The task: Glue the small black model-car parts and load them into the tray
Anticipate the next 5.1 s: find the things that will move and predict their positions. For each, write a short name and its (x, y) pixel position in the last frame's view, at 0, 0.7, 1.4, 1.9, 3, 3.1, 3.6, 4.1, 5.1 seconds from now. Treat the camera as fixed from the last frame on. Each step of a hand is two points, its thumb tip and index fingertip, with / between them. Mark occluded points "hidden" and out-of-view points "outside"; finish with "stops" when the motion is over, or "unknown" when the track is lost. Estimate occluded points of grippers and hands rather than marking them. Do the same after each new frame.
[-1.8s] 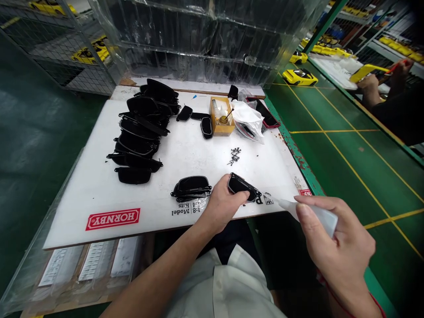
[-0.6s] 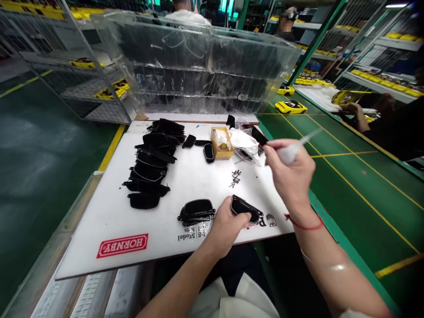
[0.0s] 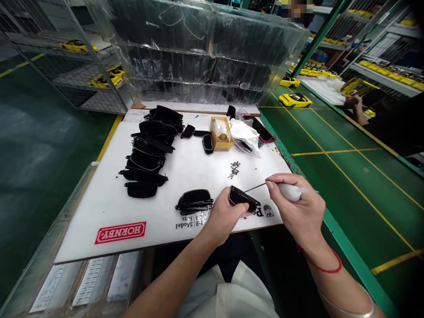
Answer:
white glue bottle: (290, 192) (312, 204) (323, 186) (267, 124) (231, 176) (233, 172) (261, 190) (273, 201) (273, 210)
black model-car part: (244, 200) (244, 200) (245, 199) (230, 211) (226, 223) (226, 223) (237, 218) (245, 227) (246, 219)
thin metal applicator rod: (256, 186) (269, 195) (272, 180) (242, 126) (227, 134) stops
left hand: (252, 204)/(246, 197) (253, 204)/(246, 198) (252, 203)/(246, 197) (234, 211)/(230, 203) (226, 217)/(226, 215) (226, 211)/(227, 215) (239, 202)/(240, 209) (248, 207)/(249, 215) (243, 215)/(243, 207)
right hand: (270, 185)/(271, 181) (283, 194)/(285, 188) (293, 175)/(296, 172) (255, 120)/(254, 118) (229, 177)/(229, 179) (231, 175)/(230, 176) (246, 198)/(247, 197) (255, 205)/(252, 206) (255, 209)/(256, 211)

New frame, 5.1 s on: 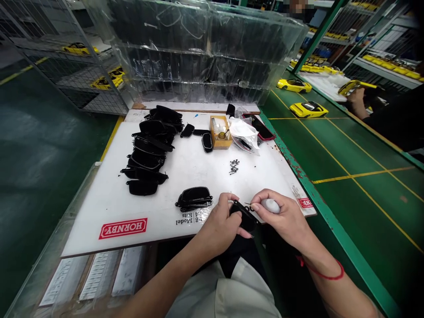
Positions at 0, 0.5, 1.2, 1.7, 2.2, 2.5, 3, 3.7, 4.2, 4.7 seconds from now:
white glue bottle: (271, 206) (259, 211) (267, 207) (269, 210) (268, 209) (271, 211) (274, 212) (267, 206) (312, 226) (294, 223)
black model-car part: (244, 216) (240, 212) (249, 230) (252, 231) (251, 232) (258, 237) (263, 244) (250, 231) (250, 219) (247, 215)
left hand: (242, 211)/(241, 203) (241, 212)/(241, 204) (247, 213)/(249, 212) (252, 215)/(254, 214) (252, 214)/(253, 215) (257, 218)/(255, 214) (261, 220)/(261, 218) (251, 211)/(250, 210) (244, 202)/(245, 201) (241, 202)/(245, 198)
right hand: (252, 205)/(254, 207) (246, 209)/(245, 207) (249, 212)/(248, 212) (252, 213)/(252, 215) (251, 214)/(250, 214) (255, 216)/(255, 218) (259, 220)/(258, 222) (259, 209)/(258, 206) (297, 217)/(303, 211) (283, 215)/(283, 212)

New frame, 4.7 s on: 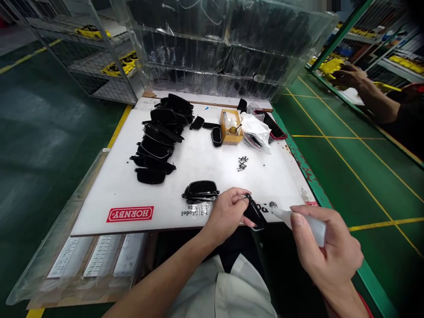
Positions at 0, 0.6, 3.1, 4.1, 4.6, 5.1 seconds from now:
white glue bottle: (306, 225) (300, 222) (251, 119) (300, 186) (308, 161) (282, 113)
black model-car part: (254, 213) (254, 213) (253, 209) (255, 202) hidden hidden
thin metal applicator rod: (237, 127) (237, 127) hidden (259, 184) (253, 150) (248, 121)
left hand: (249, 199)/(253, 196) (249, 200)/(253, 196) (261, 205)/(246, 192) (262, 199)/(248, 187) unknown
right hand: (295, 216)/(294, 213) (287, 214)/(289, 210) (249, 115)/(243, 118) (279, 178)/(275, 175) (291, 152)/(286, 149) (268, 105)/(265, 107)

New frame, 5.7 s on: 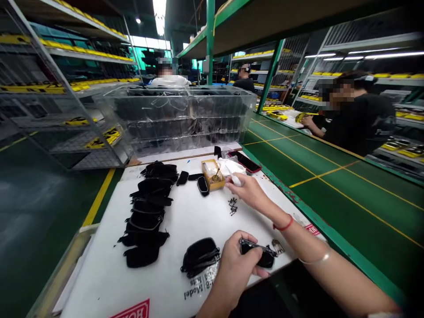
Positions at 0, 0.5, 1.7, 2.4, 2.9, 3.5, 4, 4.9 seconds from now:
white glue bottle: (236, 180) (235, 213) (283, 235) (300, 252) (292, 255) (296, 253) (303, 258) (307, 263)
black model-car part: (258, 254) (260, 257) (271, 269) (259, 256) (261, 257) (262, 257) (267, 256) (266, 253)
left hand: (261, 248)/(256, 243) (258, 238)/(257, 245) (260, 242)/(267, 251) (246, 237)/(255, 242) (250, 240)/(260, 248) (254, 242)/(257, 246) (275, 256)/(273, 253) (276, 256)/(277, 256)
right hand: (227, 184)/(226, 184) (233, 214)/(235, 217) (265, 239)/(262, 238) (281, 251)/(282, 254) (277, 254)/(277, 255) (276, 256)/(272, 250) (281, 260)/(276, 250) (285, 263)/(276, 253)

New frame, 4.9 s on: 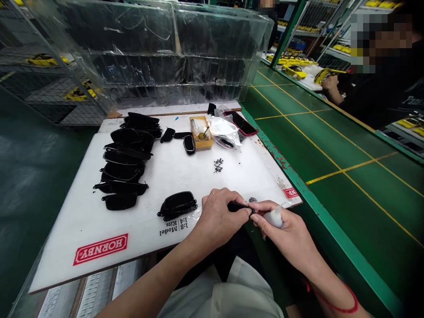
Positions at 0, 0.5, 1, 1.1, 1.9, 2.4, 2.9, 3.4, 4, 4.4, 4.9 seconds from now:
white glue bottle: (275, 217) (282, 208) (306, 225) (304, 226) (292, 219) (292, 220) (304, 189) (225, 125) (244, 150) (233, 159) (245, 122)
black model-car part: (238, 208) (237, 207) (239, 209) (240, 209) (239, 209) (239, 209) (239, 208) (209, 184) (194, 178) (194, 178) (191, 181)
thin metal applicator rod: (207, 130) (207, 130) (207, 130) (207, 130) (207, 130) (207, 130) (207, 130) (207, 130) (216, 157) (211, 165) (218, 130)
left hand: (248, 210)/(249, 210) (244, 206)/(243, 209) (238, 205)/(243, 209) (238, 205)/(243, 209) (237, 206)/(241, 209) (236, 206)/(241, 209) (237, 206)/(241, 208) (210, 180)/(214, 181) (194, 176)/(197, 177) stops
right hand: (254, 216)/(249, 208) (274, 212)/(270, 203) (291, 215)/(292, 213) (291, 214)/(290, 213) (278, 211)/(279, 210) (278, 211)/(279, 209) (304, 184)/(293, 179) (213, 129)/(212, 128) (224, 147)/(226, 144) (218, 156)/(218, 154) (229, 117)/(231, 115)

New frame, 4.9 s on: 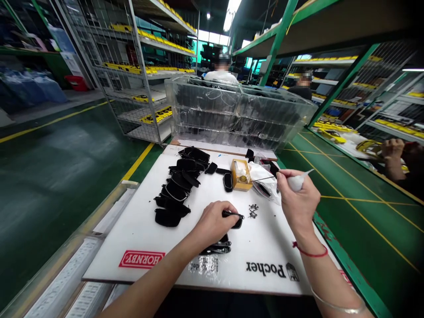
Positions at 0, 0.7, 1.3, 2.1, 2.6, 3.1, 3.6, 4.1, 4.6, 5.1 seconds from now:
white glue bottle: (296, 182) (273, 185) (276, 219) (264, 217) (258, 213) (263, 217) (284, 245) (295, 259) (298, 263) (298, 263)
black model-car part: (233, 219) (176, 194) hidden hidden hidden hidden hidden hidden hidden hidden
thin metal applicator rod: (264, 178) (253, 179) (248, 176) stops
black model-car part: (217, 245) (217, 245) (221, 240) (260, 258) (258, 266) (260, 271) (263, 267) (271, 277) (274, 278) (275, 279)
left hand: (238, 216)/(238, 217) (180, 191)/(182, 188) (221, 234)/(222, 233) (256, 257)/(255, 247) (260, 254)/(257, 258) (262, 252)/(261, 264) (265, 252)/(267, 255) (267, 253)/(268, 263) (271, 258)/(271, 270) (271, 256)/(273, 268)
right hand: (281, 174)/(281, 172) (262, 181)/(263, 177) (262, 214)/(261, 212) (258, 217)/(255, 215) (254, 216)/(254, 215) (258, 219)/(256, 217) (269, 252)/(269, 254) (275, 260)/(272, 258) (275, 259)/(277, 264) (276, 259)/(276, 260)

